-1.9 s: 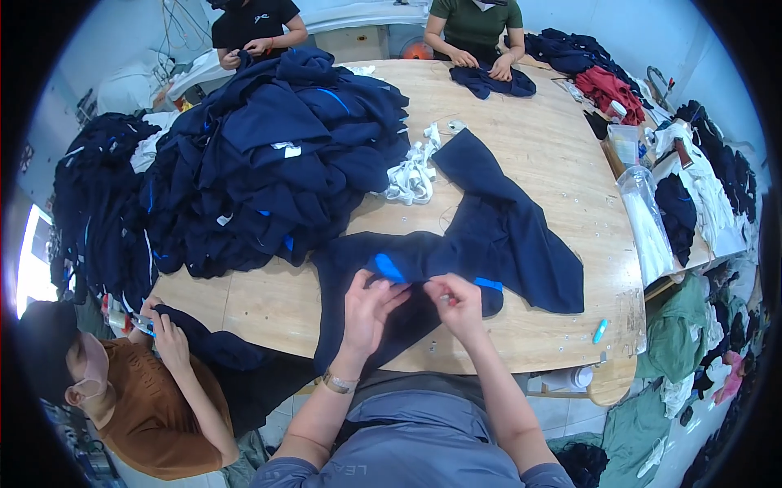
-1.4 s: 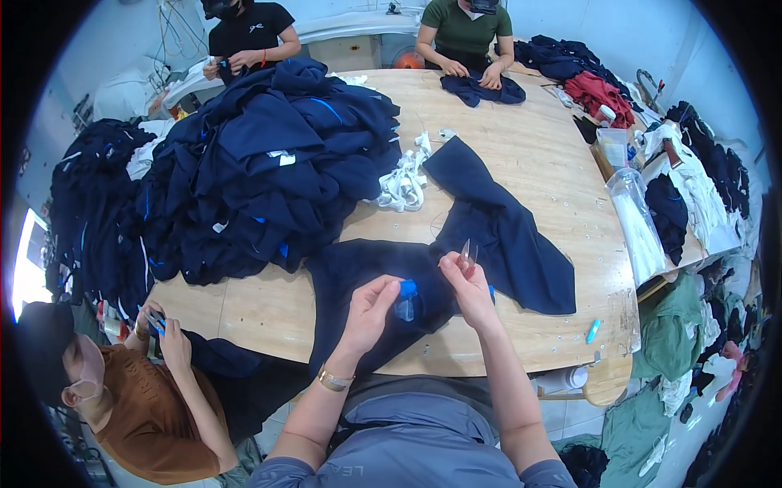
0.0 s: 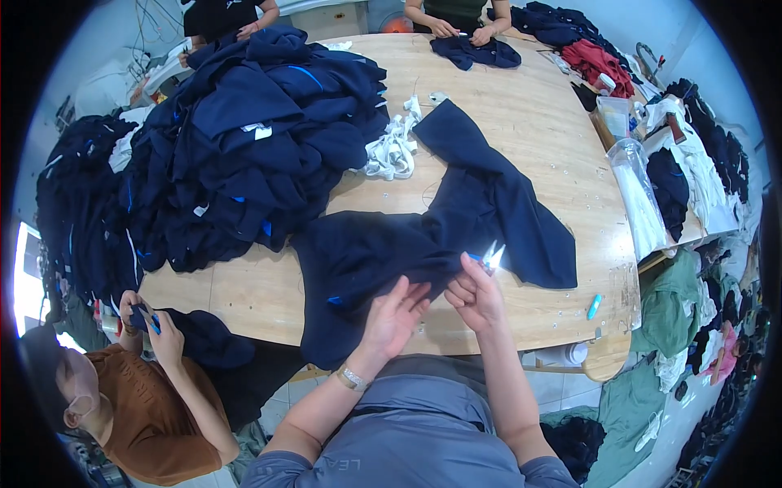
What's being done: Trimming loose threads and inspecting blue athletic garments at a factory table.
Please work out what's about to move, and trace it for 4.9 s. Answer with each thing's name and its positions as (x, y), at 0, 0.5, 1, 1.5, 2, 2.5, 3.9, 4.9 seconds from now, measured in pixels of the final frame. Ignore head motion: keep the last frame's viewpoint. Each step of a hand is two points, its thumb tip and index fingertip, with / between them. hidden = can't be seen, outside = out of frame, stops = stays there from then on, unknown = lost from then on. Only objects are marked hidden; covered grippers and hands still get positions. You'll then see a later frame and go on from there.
red-handled thread snips: (487, 261) (475, 269) (471, 271) (436, 290) (420, 273) (416, 278) (422, 276) (470, 233)
left hand: (403, 281)/(419, 284) (387, 284)/(403, 278) (362, 267)/(376, 258) (376, 274)/(373, 257) (378, 274)/(366, 257) unknown
right hand: (467, 255)/(476, 275) (458, 259)/(454, 276) (461, 269)/(441, 276) (411, 277)/(409, 270) (410, 286)/(427, 275) (404, 294)/(431, 282) (410, 290)/(435, 278) (440, 250)/(456, 257)

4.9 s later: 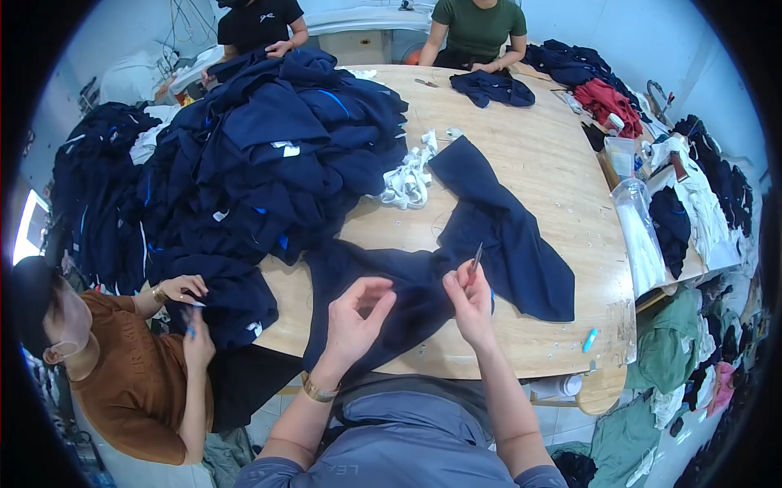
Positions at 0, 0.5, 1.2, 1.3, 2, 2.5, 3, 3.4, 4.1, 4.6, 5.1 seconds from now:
red-handled thread snips: (475, 262) (489, 254) (495, 255) (496, 255) (483, 261) (433, 294) (447, 284) (434, 300) (432, 298) (436, 295) (430, 299)
left hand: (393, 294)/(392, 285) (414, 288)/(416, 296) (410, 277)/(407, 294) (405, 273)/(402, 293) (403, 282)/(398, 280) (398, 282)/(393, 268) stops
right hand: (446, 276)/(460, 284) (461, 269)/(476, 275) (467, 265)/(482, 271) (470, 262)/(485, 270) (458, 265)/(476, 268) (420, 305)/(445, 301) (431, 296)/(451, 300) (422, 309)/(446, 309) stops

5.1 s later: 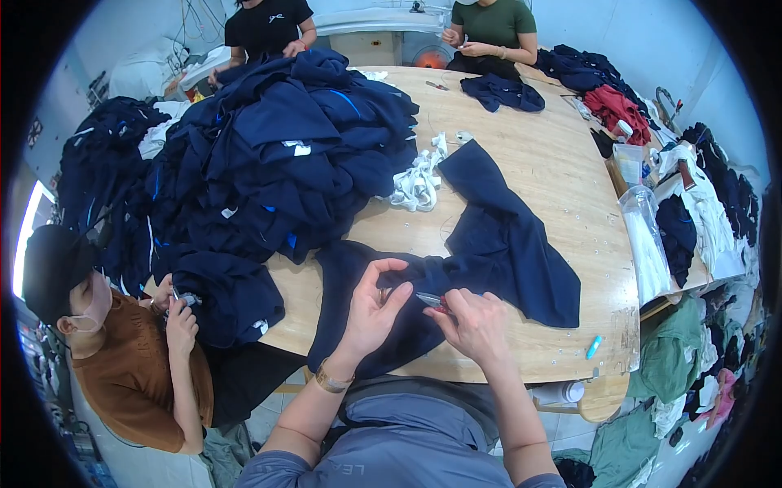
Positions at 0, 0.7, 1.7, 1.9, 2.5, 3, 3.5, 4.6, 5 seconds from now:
red-handled thread snips: (436, 303) (441, 304) (455, 302) (454, 302) (445, 296) (438, 304) (449, 297) (447, 298) (439, 306)
left hand: (411, 287)/(405, 268) (402, 280)/(401, 265) (389, 275)/(394, 266) (398, 278)/(396, 263) (401, 279)/(399, 261) stops
right hand: (429, 312)/(452, 311) (432, 312)/(455, 312) (428, 306)/(438, 308) (438, 291)/(440, 299) (441, 304)/(436, 292) (430, 309)/(429, 292) (439, 305)/(437, 286) (440, 304)/(437, 286) (430, 313)/(430, 293)

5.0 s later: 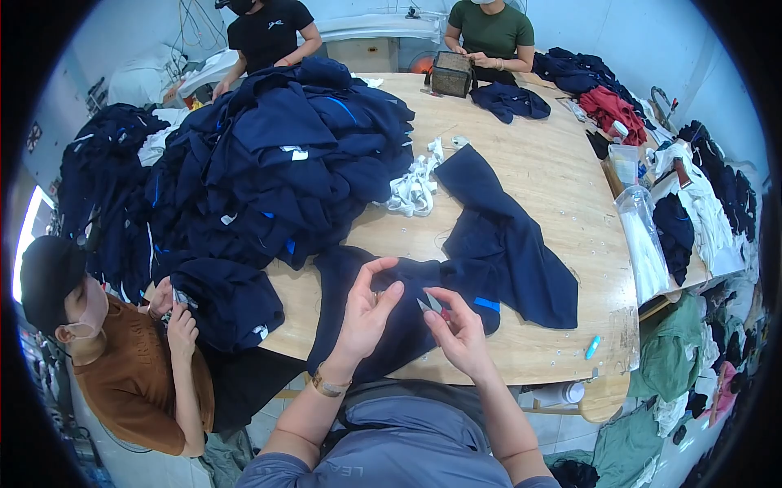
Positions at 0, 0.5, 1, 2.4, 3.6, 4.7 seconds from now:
red-handled thread snips: (436, 307) (440, 304) (436, 309) (436, 306) (454, 312) (444, 308)
right hand: (427, 314)/(428, 295) (434, 310)/(432, 290) (426, 316)/(427, 295) (426, 310)/(429, 291) (433, 308)/(440, 286) (433, 314)/(445, 299)

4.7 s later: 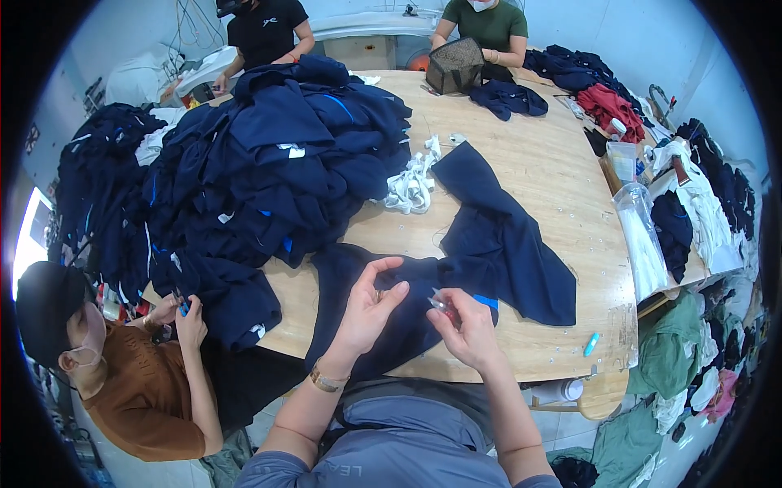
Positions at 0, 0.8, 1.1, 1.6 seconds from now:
red-handled thread snips: (442, 306) (468, 302) (441, 318) (473, 300)
right hand: (430, 312)/(443, 296) (439, 300)/(449, 291) (412, 317)/(425, 303) (445, 295)/(449, 297)

